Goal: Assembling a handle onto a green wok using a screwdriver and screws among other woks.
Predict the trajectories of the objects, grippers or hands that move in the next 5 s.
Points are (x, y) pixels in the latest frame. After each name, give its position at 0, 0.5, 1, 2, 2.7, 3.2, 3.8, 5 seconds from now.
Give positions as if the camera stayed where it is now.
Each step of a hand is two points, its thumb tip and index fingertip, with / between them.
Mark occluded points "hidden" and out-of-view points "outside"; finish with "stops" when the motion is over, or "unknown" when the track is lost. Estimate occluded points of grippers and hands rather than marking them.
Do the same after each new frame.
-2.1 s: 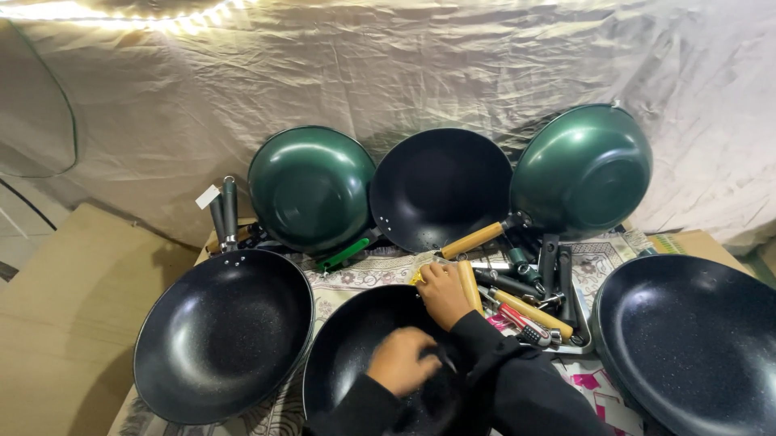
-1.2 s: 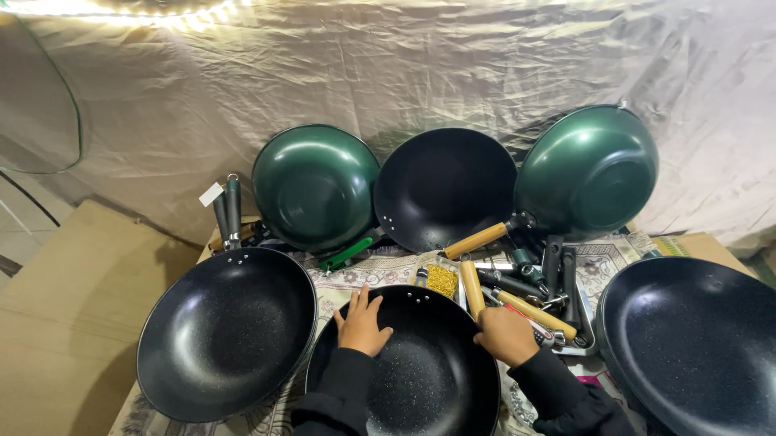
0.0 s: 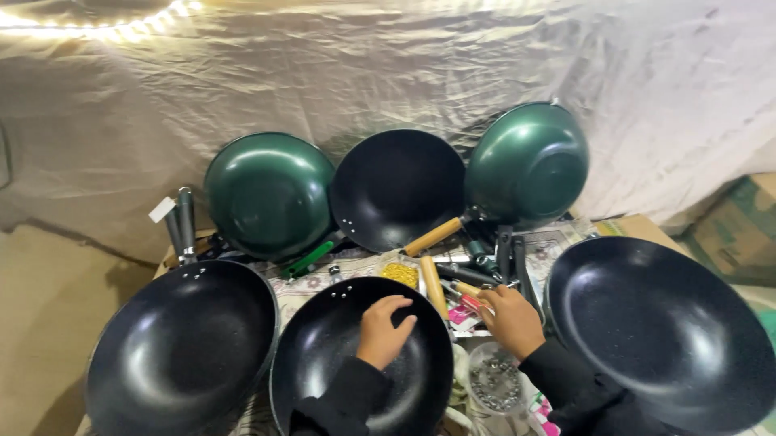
stars-and-stripes screwdriver: (473, 304) (486, 314) (492, 300) (365, 338) stops
left hand: (412, 317)/(411, 303) (493, 306)/(477, 302) (475, 311)/(458, 296) (360, 319)/(363, 317) (356, 320)/(355, 310) (356, 322)/(355, 308) (361, 320)/(366, 320) (366, 327)/(361, 320)
right hand: (480, 309)/(478, 297) (488, 324)/(494, 313) (490, 311)/(498, 299) (366, 367)/(374, 346) (364, 371)/(374, 351) (364, 367)/(371, 349) (369, 357)/(371, 342) (360, 373)/(368, 356)

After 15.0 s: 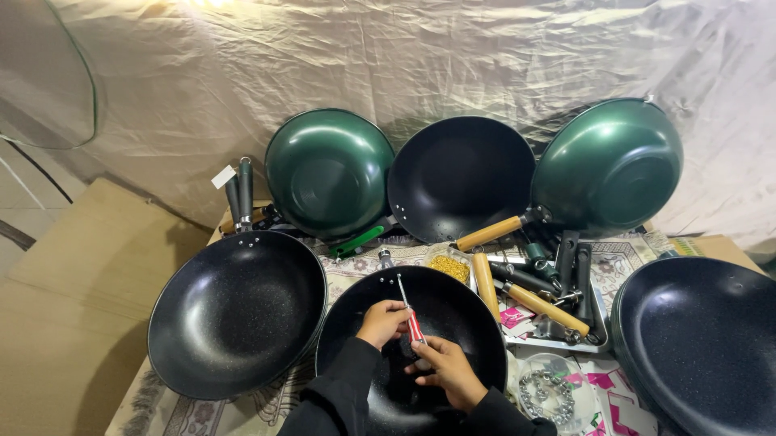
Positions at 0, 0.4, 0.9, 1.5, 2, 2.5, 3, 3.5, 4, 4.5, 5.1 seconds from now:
left hand: (411, 310)/(409, 307) (412, 310)/(409, 306) (411, 310)/(408, 306) (411, 312)/(408, 303) (413, 311)/(415, 306) (412, 304)/(409, 303) (395, 304)/(398, 307) stops
right hand: (412, 342)/(406, 341) (412, 341)/(405, 337) (413, 343)/(406, 336) (408, 351)/(423, 333) (419, 335)/(412, 335) (412, 342)/(414, 341) (410, 346)/(404, 335) (410, 345)/(403, 335) (405, 355)/(408, 330) (404, 357)/(410, 339) (406, 355)/(409, 330)

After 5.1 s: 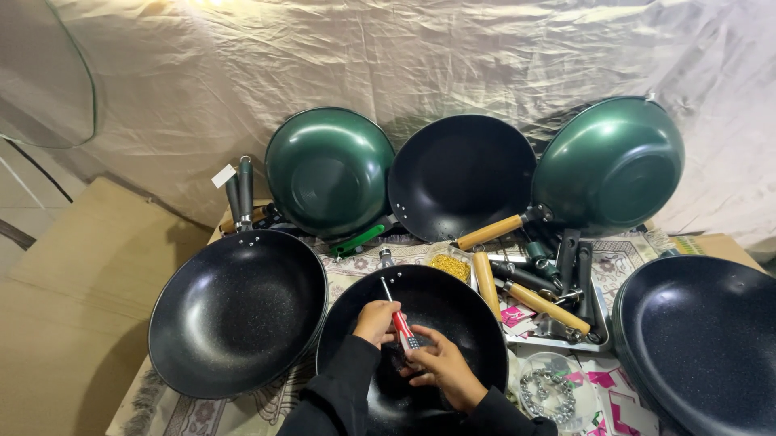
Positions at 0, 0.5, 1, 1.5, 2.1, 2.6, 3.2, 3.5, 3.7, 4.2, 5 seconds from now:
right hand: (406, 355)/(409, 329) (413, 350)/(413, 328) (405, 351)/(411, 342) (406, 351)/(409, 346) (413, 348)/(407, 334) (406, 351)/(411, 343) (407, 350)/(415, 343) (414, 345)/(416, 328) (406, 352)/(420, 339) (411, 344)/(411, 352) (409, 345)/(412, 357)

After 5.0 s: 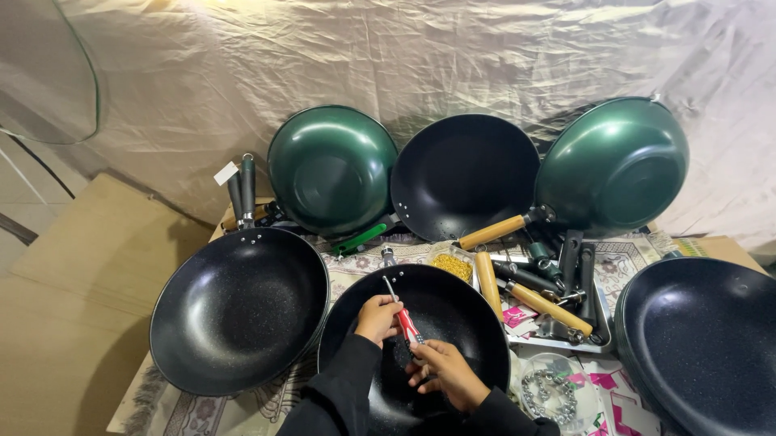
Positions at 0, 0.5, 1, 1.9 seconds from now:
right hand: (411, 345)/(413, 357) (408, 348)/(409, 354) (406, 353)/(420, 345) (411, 343)/(409, 337)

